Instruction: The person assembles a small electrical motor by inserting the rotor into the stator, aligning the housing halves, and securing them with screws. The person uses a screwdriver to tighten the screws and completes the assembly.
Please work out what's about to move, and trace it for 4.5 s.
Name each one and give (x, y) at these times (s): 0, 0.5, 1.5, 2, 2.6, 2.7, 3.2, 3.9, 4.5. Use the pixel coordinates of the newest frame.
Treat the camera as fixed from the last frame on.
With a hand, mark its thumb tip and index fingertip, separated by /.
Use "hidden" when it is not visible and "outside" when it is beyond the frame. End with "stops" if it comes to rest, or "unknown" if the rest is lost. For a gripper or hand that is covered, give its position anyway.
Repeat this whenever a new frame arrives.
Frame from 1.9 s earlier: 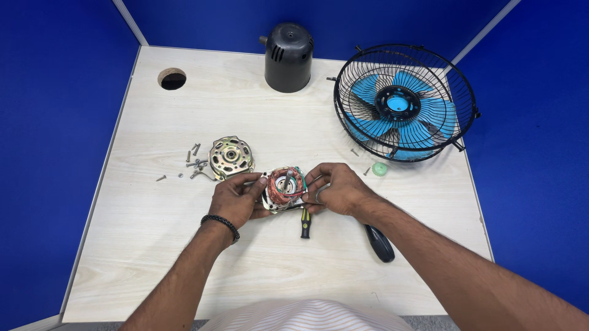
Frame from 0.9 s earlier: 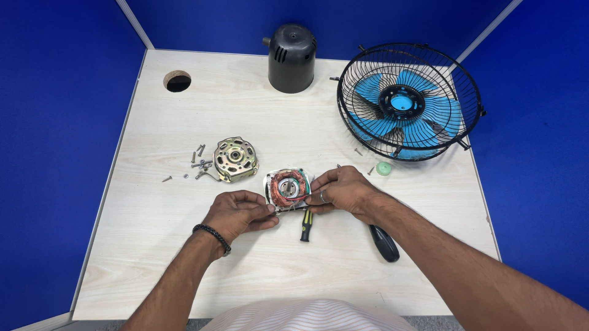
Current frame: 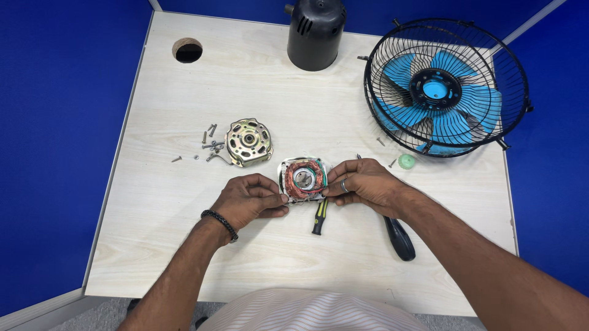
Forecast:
brass-colored perforated motor end cover: (248, 142) (248, 142) (244, 137) (242, 139) (260, 122) (269, 123) (297, 111) (317, 154) (319, 163)
left hand: (283, 200)/(279, 194) (271, 192)/(269, 176) (247, 148)/(224, 156) (252, 151)/(237, 148) (260, 135)/(251, 125) (266, 135)/(256, 124) (268, 119)/(278, 113) (284, 154)/(290, 157) (296, 149)/(300, 162)
right hand: (327, 190)/(328, 182) (326, 189)/(327, 183) (288, 152)/(298, 138) (272, 153)/(278, 138) (283, 126)/(288, 115) (290, 124)/(296, 111) (315, 104)/(312, 108) (330, 148)/(332, 129) (336, 154)/(333, 134)

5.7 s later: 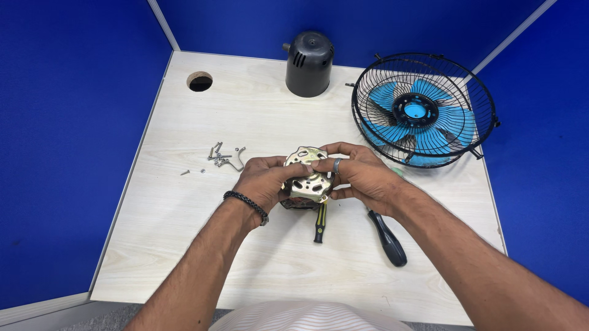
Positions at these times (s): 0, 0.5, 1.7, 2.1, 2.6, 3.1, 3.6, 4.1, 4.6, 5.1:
brass-colored perforated motor end cover: (307, 173) (306, 181) (301, 186) stops
left hand: (308, 172)/(302, 170) (302, 172)/(295, 160) (289, 180)/(284, 175) (288, 183)/(285, 174) (289, 182)/(284, 175) (287, 184)/(281, 180) (288, 196)/(284, 178) (288, 199)/(281, 180) (275, 200)/(279, 181) (278, 210)/(284, 176)
right hand: (314, 167)/(316, 159) (313, 172)/(316, 165) (311, 185)/(319, 173) (312, 187)/(318, 175) (310, 186)/(317, 177) (309, 188)/(315, 178) (306, 190)/(310, 176) (306, 189)/(308, 174) (313, 185)/(311, 175) (303, 222)/(302, 167)

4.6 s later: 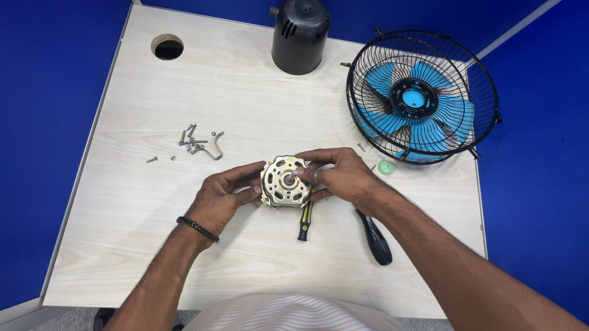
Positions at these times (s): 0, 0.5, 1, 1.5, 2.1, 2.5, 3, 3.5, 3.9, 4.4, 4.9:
left hand: (260, 191)/(265, 169) (264, 202)/(270, 164) (263, 200)/(270, 163) (263, 202)/(269, 165) (260, 205)/(266, 167) (262, 201)/(264, 166) (256, 185)/(256, 160) (253, 184)/(256, 161) stops
right hand: (302, 176)/(300, 164) (291, 218)/(291, 156) (297, 216)/(288, 156) (298, 220)/(287, 158) (298, 221)/(283, 159) (296, 224)/(278, 162) (299, 221)/(272, 163) (290, 219)/(268, 154) (289, 217)/(267, 155) (293, 218)/(262, 160) (295, 214)/(266, 156)

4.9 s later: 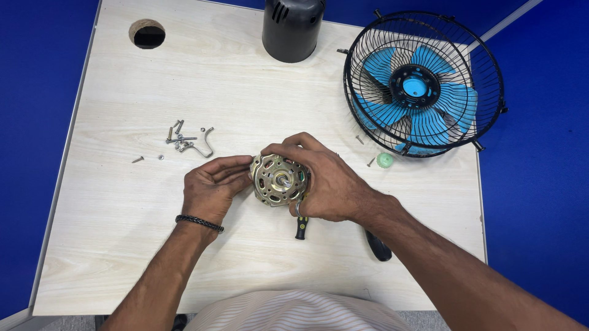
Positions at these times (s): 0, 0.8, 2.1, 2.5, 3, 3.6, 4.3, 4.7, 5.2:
motor stator with copper windings and shaft: hidden (283, 184) (280, 181) (281, 178) (281, 178) (281, 178) (281, 178) (286, 177) (279, 161)
brass-colored perforated motor end cover: (279, 179) (285, 176) (285, 168) (287, 162) (287, 162) (287, 162) (287, 162) (291, 169) (286, 172)
long silver screw: (186, 139) (186, 139) (186, 139) (186, 139) (186, 139) (182, 130) hidden hidden (292, 146)
left hand: (251, 178)/(250, 161) (260, 162)/(262, 157) (262, 153)/(259, 160) (215, 163)/(217, 159) (178, 143)/(175, 137) (181, 144)/(177, 136) (230, 142)/(231, 142) (288, 152)/(277, 168) (286, 163)/(264, 146)
right hand: (296, 214)/(264, 155) (297, 213)/(277, 146) (316, 205)/(302, 142) (270, 130)/(265, 125) (207, 139)/(203, 134) (195, 137)/(205, 132) (234, 113)/(239, 111) (296, 125)/(297, 126) (306, 141)/(304, 141)

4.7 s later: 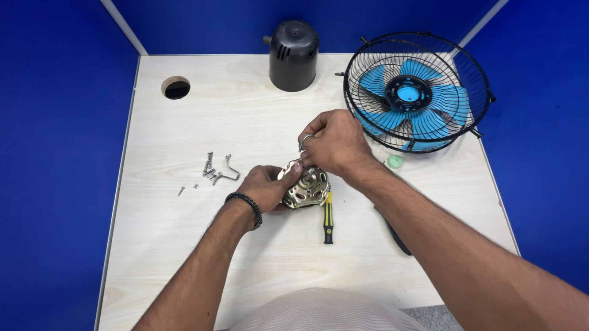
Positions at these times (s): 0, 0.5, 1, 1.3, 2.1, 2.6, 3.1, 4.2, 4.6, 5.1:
motor stator with copper windings and shaft: (303, 197) (295, 182) (281, 165) (283, 164) (288, 166) (288, 167) (289, 166) (287, 174) (291, 170) (292, 169)
brass-colored perforated motor end cover: (306, 184) (302, 187) (298, 187) (298, 191) (302, 194) stops
long silver screw: hidden (305, 160) (289, 156) hidden hidden hidden hidden (300, 166) stops
left hand: (302, 167)/(294, 186) (301, 178)/(279, 167) (304, 180)/(280, 156) (307, 184)/(288, 156) (309, 190)/(292, 159) (310, 195)/(293, 162) (311, 194)/(292, 159) (306, 180)/(299, 165) (302, 183)/(298, 165) (304, 178)/(297, 165)
right hand: (306, 142)/(306, 143) (317, 155)/(314, 156) (297, 164)/(296, 159) (299, 170)/(300, 168) (306, 170)/(306, 168) (305, 172)/(303, 159) (313, 167)/(311, 166) (310, 174)/(309, 166) stops

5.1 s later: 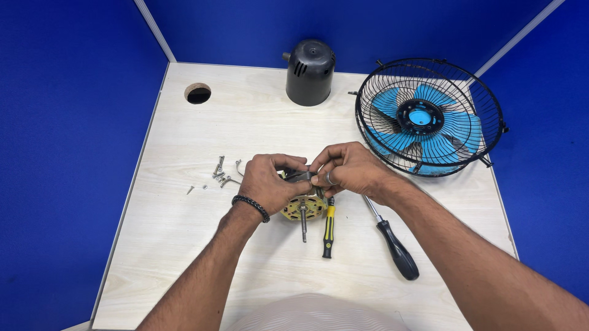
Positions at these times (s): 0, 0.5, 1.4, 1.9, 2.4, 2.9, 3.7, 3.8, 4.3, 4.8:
motor stator with copper windings and shaft: (298, 178) (294, 180) (288, 178) (283, 175) (283, 179) (287, 175) (309, 178) (312, 181) (319, 186) (322, 193)
brass-colored perforated motor end cover: (303, 206) (305, 202) (299, 198) (298, 197) (299, 200) (296, 196) (316, 202) (319, 205) (325, 211) (328, 206)
left hand: (309, 188)/(303, 174) (307, 187)/(300, 173) (303, 185)/(293, 173) (306, 182)/(292, 168) (306, 183)/(287, 168) (299, 184)/(293, 171) (325, 193)/(311, 171) (327, 195)/(314, 174) (332, 201)/(321, 179) (334, 210)/(323, 186)
right hand: (316, 182)/(315, 175) (301, 156)/(297, 154) (240, 166)/(237, 167) (235, 160)/(237, 151) (235, 164)/(235, 153) (238, 154)/(246, 147) (332, 168)/(325, 169) (336, 172)/(330, 172) (343, 179)/(336, 180) (338, 185)/(339, 184)

